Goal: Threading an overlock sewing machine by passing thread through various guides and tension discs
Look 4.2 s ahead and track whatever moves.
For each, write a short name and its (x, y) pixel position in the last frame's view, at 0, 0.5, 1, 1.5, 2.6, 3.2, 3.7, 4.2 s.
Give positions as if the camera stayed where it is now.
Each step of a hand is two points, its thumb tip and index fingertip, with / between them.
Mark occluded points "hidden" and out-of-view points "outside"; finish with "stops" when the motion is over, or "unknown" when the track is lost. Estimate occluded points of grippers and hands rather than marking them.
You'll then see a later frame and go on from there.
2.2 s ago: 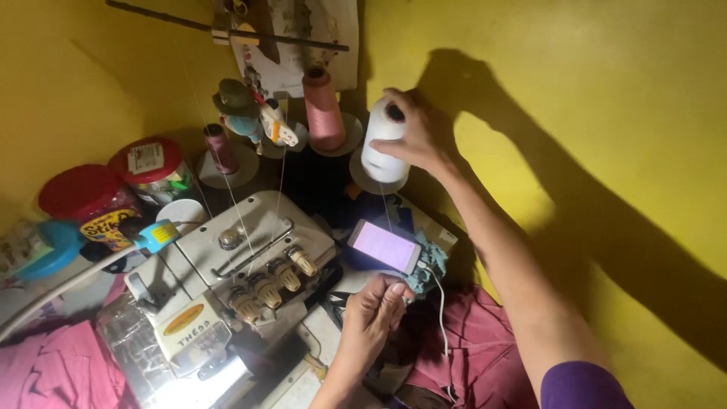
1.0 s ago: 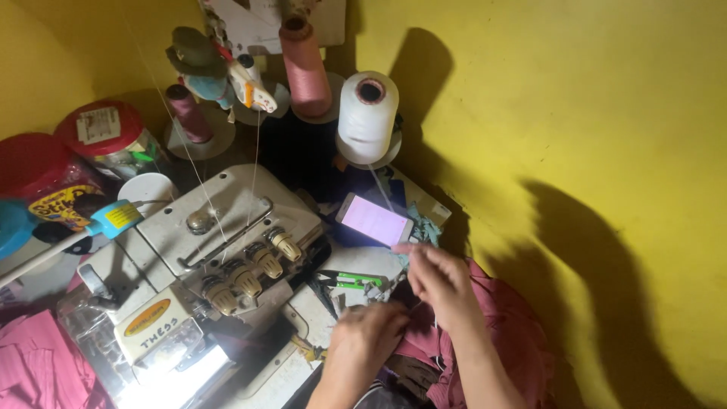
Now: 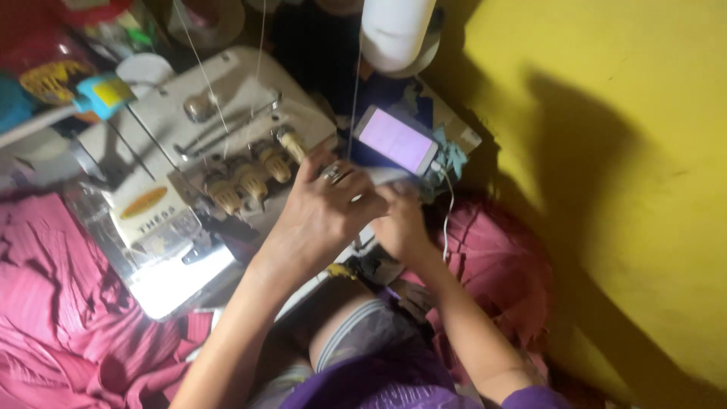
large white thread cone: (395, 28) (395, 28) (395, 28) (395, 28) outside outside outside outside
green thread snips: (383, 207) (395, 210) (402, 218) (398, 214) (380, 212) stops
white thread strand: (356, 102) (342, 77) (345, 76) (347, 76) (391, 70) hidden hidden hidden
left hand: (366, 195)/(384, 201) (359, 177)/(349, 188) (360, 182)/(351, 187) (360, 183)/(352, 192) (403, 140)/(396, 141) (433, 72)/(426, 75) outside outside
right hand: (376, 205)/(372, 205) (413, 217)/(403, 198) (392, 228)/(403, 218) (385, 212)/(398, 216) (394, 4)/outside (395, 27)/outside (376, 70)/(384, 70) (367, 64)/(374, 44)

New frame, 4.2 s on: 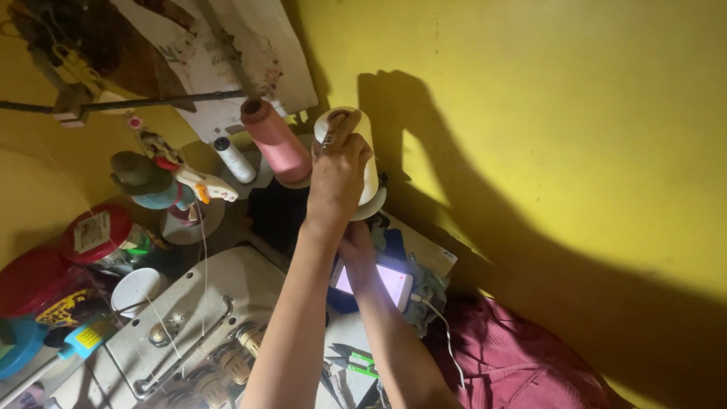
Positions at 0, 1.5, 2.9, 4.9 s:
left hand: (373, 152)/(364, 155) (368, 160)/(358, 161) (371, 162)/(361, 164) (413, 285)/(407, 273)
right hand: (323, 229)/(328, 207) (350, 222)/(347, 211) (324, 229)/(327, 220) (395, 308)/(391, 276)

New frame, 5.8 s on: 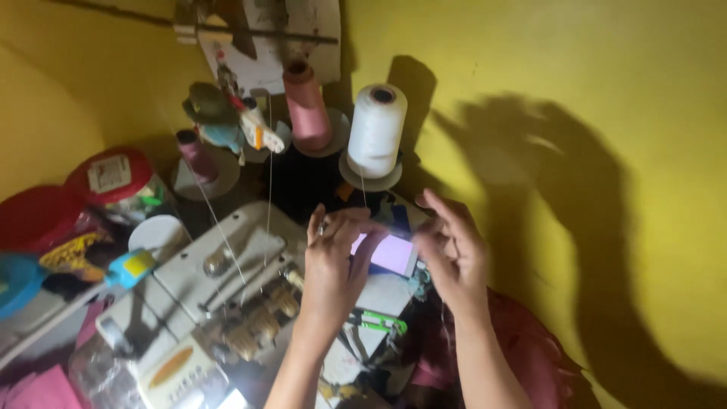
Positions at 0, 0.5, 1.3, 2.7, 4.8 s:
metal tweezers: hidden hidden hidden (492, 234) outside
white thread strand: (366, 200) (389, 220) (376, 216) (382, 204) hidden
left hand: (387, 234)/(384, 232) (368, 221)/(365, 222) (394, 230)/(386, 230) (398, 226)/(397, 231) unknown
right hand: (419, 231)/(422, 199) (413, 219)/(410, 213) (331, 276)/(332, 269) (489, 237)/(495, 228) outside

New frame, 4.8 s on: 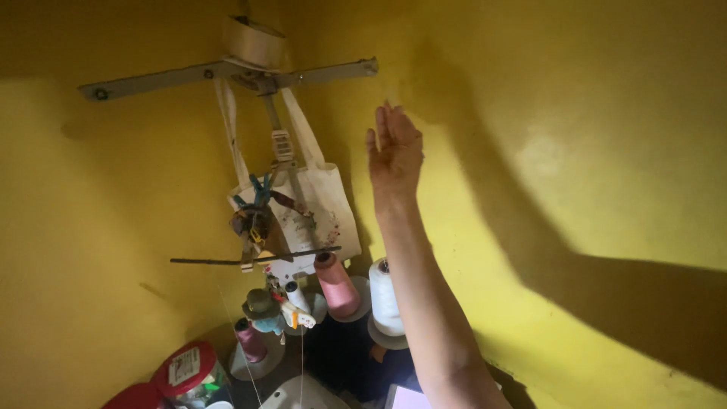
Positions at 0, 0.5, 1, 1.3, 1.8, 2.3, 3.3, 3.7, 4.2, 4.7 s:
metal tweezers: (387, 106) (374, 94) (380, 98) (377, 94) (375, 99) (365, 84) (394, 116) (452, 198) (412, 242) (447, 319)
white thread strand: hidden hidden hidden hidden hidden hidden hidden (384, 218) (376, 198) hidden
right hand: (395, 112)/(400, 117) (381, 115)/(381, 114) (385, 120)/(384, 117) (383, 116)/(383, 115) (381, 121)/(377, 118) (372, 112)/(369, 107) (402, 133)/(400, 132) (467, 192)/(456, 188) (388, 261)/(371, 254) (402, 331)/(391, 325)

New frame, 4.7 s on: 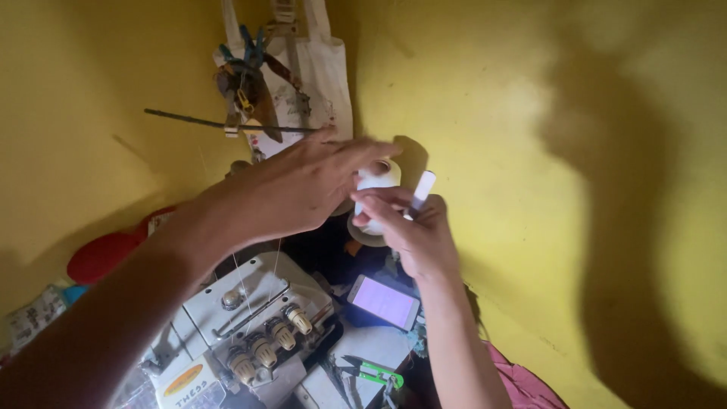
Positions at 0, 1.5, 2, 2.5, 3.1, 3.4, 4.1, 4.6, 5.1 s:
metal tweezers: (417, 202) (417, 211) (420, 204) (437, 220) (436, 233) (436, 235) (428, 236) stops
white thread strand: hidden (340, 137) (327, 134) (336, 128) (336, 117) (333, 117) (331, 117) (333, 118) (327, 110)
left hand: (351, 182)/(393, 146) (344, 195)/(378, 187) (356, 202)/(359, 201) (310, 117)/(316, 124) (294, 119)/(309, 121) (296, 125)/(306, 119) (294, 124)/(306, 117) (297, 124)/(305, 122) (308, 116)/(311, 120)
right hand: (369, 206)/(360, 200) (375, 207)/(361, 216) (368, 209)/(369, 206) (412, 208)/(388, 210) (414, 218)/(391, 227) (413, 219)/(392, 229) (406, 221)/(385, 232) stops

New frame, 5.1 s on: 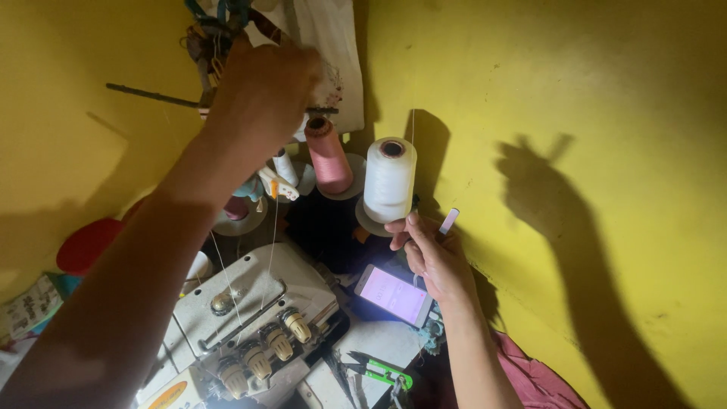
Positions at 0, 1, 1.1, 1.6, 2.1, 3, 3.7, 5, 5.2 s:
metal tweezers: (440, 235) (352, 117) (360, 115) (398, 134) (394, 135) (390, 107) (393, 135) (392, 148) (392, 147)
white thread strand: (326, 80) (322, 68) (323, 75) (328, 99) (335, 124) (325, 85) (329, 73) (333, 83) (334, 83)
left hand: (303, 87)/(306, 92) (299, 44)/(300, 52) (302, 53)/(303, 61) (313, 93)/(310, 101) (327, 111)/(315, 119) (311, 81)/(310, 86) (289, 90)/(294, 99) (307, 108)/(304, 108) (304, 106)/(300, 106)
right hand: (414, 216)/(389, 228) (315, 104)/(312, 117) (326, 99)/(324, 111) (362, 116)/(343, 113) (348, 129)/(342, 129) (343, 104)/(332, 99) (361, 126)/(344, 127) (357, 139)/(349, 140) (358, 139)/(348, 139)

